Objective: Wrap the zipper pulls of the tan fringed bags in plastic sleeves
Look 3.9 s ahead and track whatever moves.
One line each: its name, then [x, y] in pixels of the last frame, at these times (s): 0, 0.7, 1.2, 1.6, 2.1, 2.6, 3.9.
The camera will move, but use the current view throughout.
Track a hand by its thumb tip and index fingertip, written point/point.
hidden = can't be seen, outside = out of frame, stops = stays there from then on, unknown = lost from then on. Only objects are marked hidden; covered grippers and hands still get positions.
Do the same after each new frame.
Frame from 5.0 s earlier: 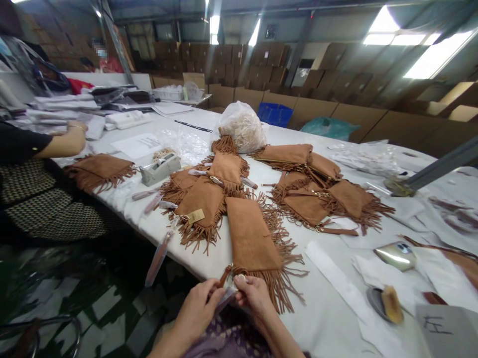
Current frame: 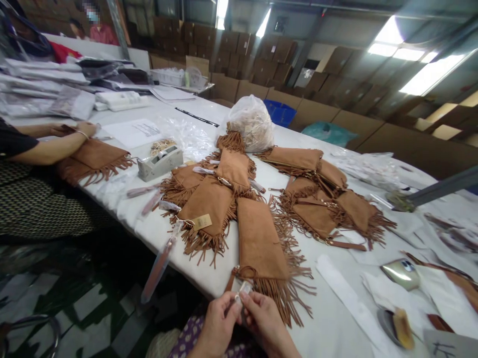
tan fringed bag: [261, 241] [265, 245] [266, 247] [271, 249] [268, 250] stops
long clear plastic strap sleeve: [238, 298] [244, 314] [253, 315] [259, 324] [260, 357] stops
left hand: [241, 301]/[244, 308] [240, 289]/[238, 300] [243, 301]/[235, 299] [252, 300]/[241, 305] [225, 298]/[223, 287] [224, 301]/[224, 309] [225, 298]/[223, 305]
right hand: [242, 291]/[245, 307] [255, 293]/[253, 314] [250, 299]/[247, 287] [259, 296]/[255, 305] [273, 306]/[270, 292] [260, 342]/[249, 335] outside

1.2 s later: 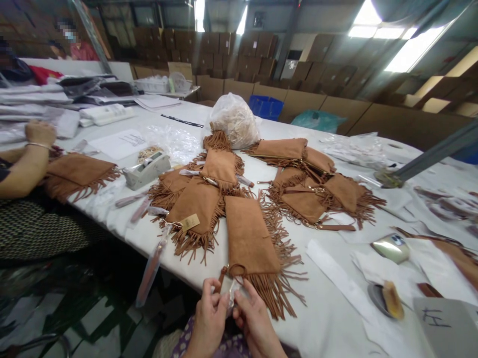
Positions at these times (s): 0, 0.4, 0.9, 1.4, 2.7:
long clear plastic strap sleeve: [232, 298] [233, 304] [232, 333] stops
left hand: [229, 289]/[223, 289] [235, 286]/[229, 294] [214, 289]/[212, 279] [213, 292]/[213, 299] [214, 289]/[213, 296]
right hand: [235, 286]/[237, 277] [242, 282]/[241, 291] [258, 290]/[256, 278] [249, 326]/[237, 320] outside

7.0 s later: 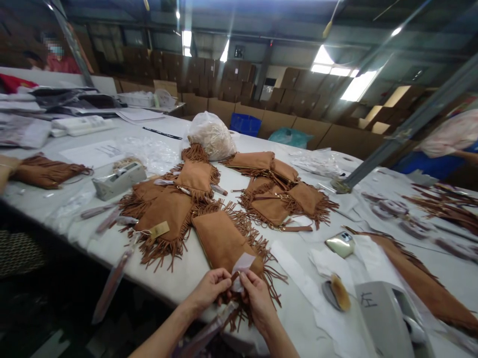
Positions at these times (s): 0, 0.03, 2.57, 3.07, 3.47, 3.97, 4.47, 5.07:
tan fringed bag: [226, 245] [226, 245] [205, 206] [226, 249] [222, 252] stops
small translucent white sleeve: [242, 268] [242, 269] hidden [199, 306] [187, 326] [195, 314] [199, 316] [191, 338]

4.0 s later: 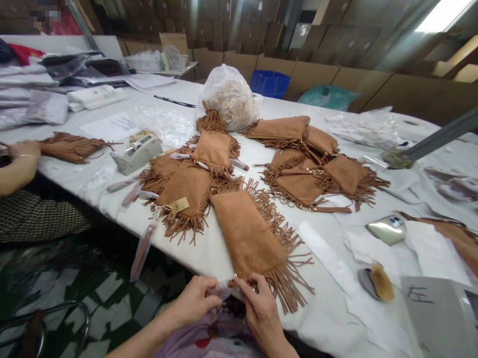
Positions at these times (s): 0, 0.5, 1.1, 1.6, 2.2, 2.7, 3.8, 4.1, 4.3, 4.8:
small translucent white sleeve: [222, 291] [226, 294] [219, 313] [223, 316] [229, 296] [220, 286] [221, 284] [226, 282] stops
left hand: [219, 303]/[220, 303] [225, 299]/[227, 299] [233, 298]/[232, 295] [231, 306]/[226, 295] [234, 280]/[229, 286] [230, 289]/[224, 274] [220, 297]/[226, 279] [225, 286]/[226, 290] [228, 281]/[228, 287] [228, 275]/[233, 266]
right hand: [250, 291]/[236, 278] [250, 292]/[234, 281] [251, 291]/[235, 282] [251, 291]/[236, 282] [247, 291]/[236, 283] [246, 284]/[239, 284] [235, 287]/[230, 293] [236, 277]/[232, 284] [241, 277]/[236, 281] [236, 281]/[238, 278]

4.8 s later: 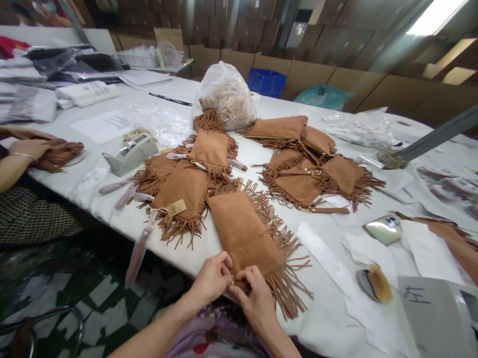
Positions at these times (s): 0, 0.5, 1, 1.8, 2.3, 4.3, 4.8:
left hand: [227, 280]/[232, 271] [223, 281]/[237, 252] [228, 290]/[225, 275] [226, 286]/[217, 295] [228, 287]/[217, 294] unknown
right hand: [235, 286]/[237, 283] [234, 287]/[229, 275] [229, 286]/[230, 286] [234, 283]/[232, 286] [235, 282]/[233, 292] outside unknown

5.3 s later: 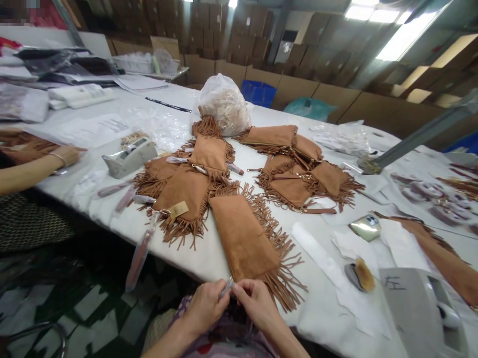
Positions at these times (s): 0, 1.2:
small translucent white sleeve: [227, 286] [229, 276]
left hand: [227, 291]/[225, 299] [229, 265]/[225, 286]
right hand: [234, 284]/[236, 302] [232, 273]/[226, 291]

